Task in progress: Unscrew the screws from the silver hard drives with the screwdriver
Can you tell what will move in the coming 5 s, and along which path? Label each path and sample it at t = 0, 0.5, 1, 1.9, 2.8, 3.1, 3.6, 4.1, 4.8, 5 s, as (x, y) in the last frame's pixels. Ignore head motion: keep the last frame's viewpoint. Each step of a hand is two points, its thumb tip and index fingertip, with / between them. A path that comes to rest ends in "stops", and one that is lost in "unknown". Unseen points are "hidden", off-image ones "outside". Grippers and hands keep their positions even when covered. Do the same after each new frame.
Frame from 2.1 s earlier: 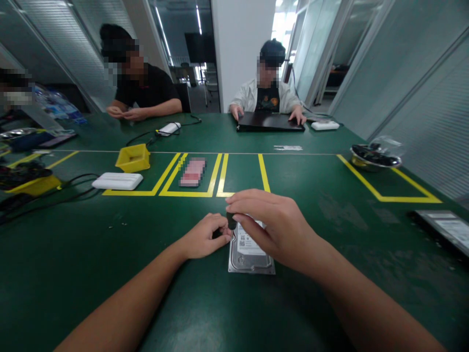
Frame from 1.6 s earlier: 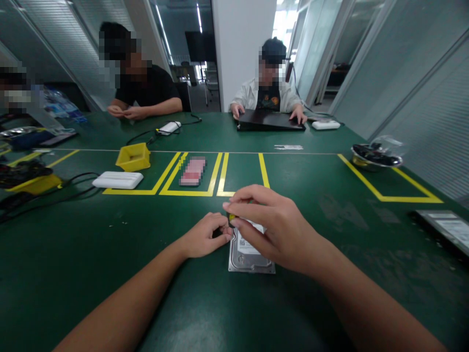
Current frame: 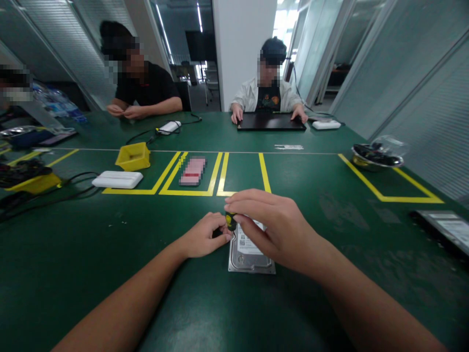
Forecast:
right hand: (243, 218)/(225, 215) (244, 220)/(230, 223) (245, 223)/(227, 219) (239, 223)/(227, 214) (244, 221)/(228, 216) (240, 219)/(235, 217) (242, 219)/(232, 218) (244, 219)/(228, 213) (238, 220)/(234, 219) (244, 220)/(229, 219)

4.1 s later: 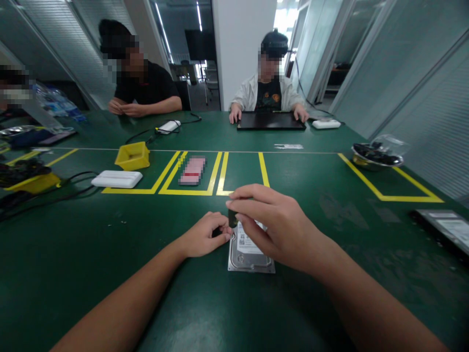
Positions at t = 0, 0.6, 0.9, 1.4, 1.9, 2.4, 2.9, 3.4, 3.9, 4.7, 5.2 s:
right hand: (243, 218)/(227, 212) (237, 219)/(233, 218) (243, 219)/(228, 218) (241, 219)/(234, 221) (236, 221)/(231, 220) (241, 219)/(228, 216) (237, 221)/(230, 220) (241, 220)/(228, 218) (239, 220)/(230, 217) (240, 219)/(233, 223) (239, 221)/(226, 219)

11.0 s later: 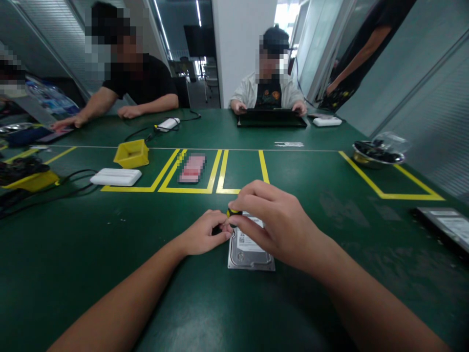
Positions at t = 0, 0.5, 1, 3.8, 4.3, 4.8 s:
right hand: (235, 218)/(233, 216) (235, 219)/(230, 220) (235, 221)/(239, 230) (230, 209)/(225, 208) (233, 204)/(225, 206) (229, 206)/(227, 204)

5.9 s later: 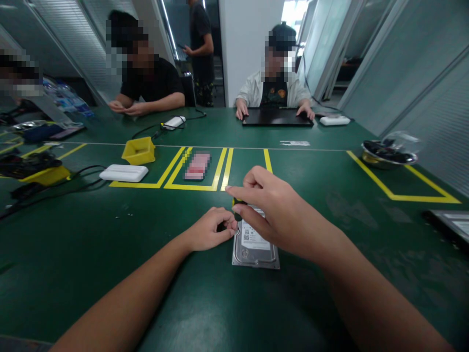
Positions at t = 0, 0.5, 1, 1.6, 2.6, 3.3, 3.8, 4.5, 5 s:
right hand: (241, 205)/(237, 206) (242, 209)/(225, 210) (237, 215)/(235, 221) (245, 209)/(239, 216) (235, 203)/(234, 203) (242, 206)/(234, 211) (246, 203)/(242, 212) (244, 203)/(245, 207) (242, 204)/(242, 203)

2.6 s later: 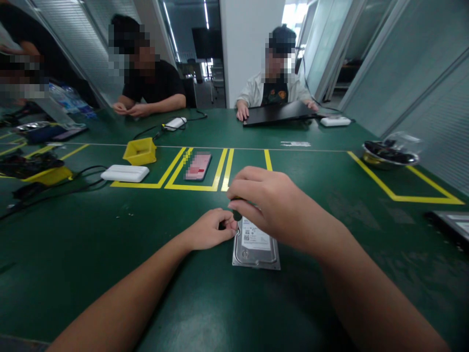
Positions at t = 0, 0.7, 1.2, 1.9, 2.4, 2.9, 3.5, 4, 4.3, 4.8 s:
right hand: (234, 202)/(233, 203) (242, 206)/(233, 210) (246, 203)/(242, 211) (243, 203)/(244, 206) (242, 203)/(242, 202) (242, 204)/(244, 208) (245, 206)/(239, 209) (246, 204)/(237, 210) stops

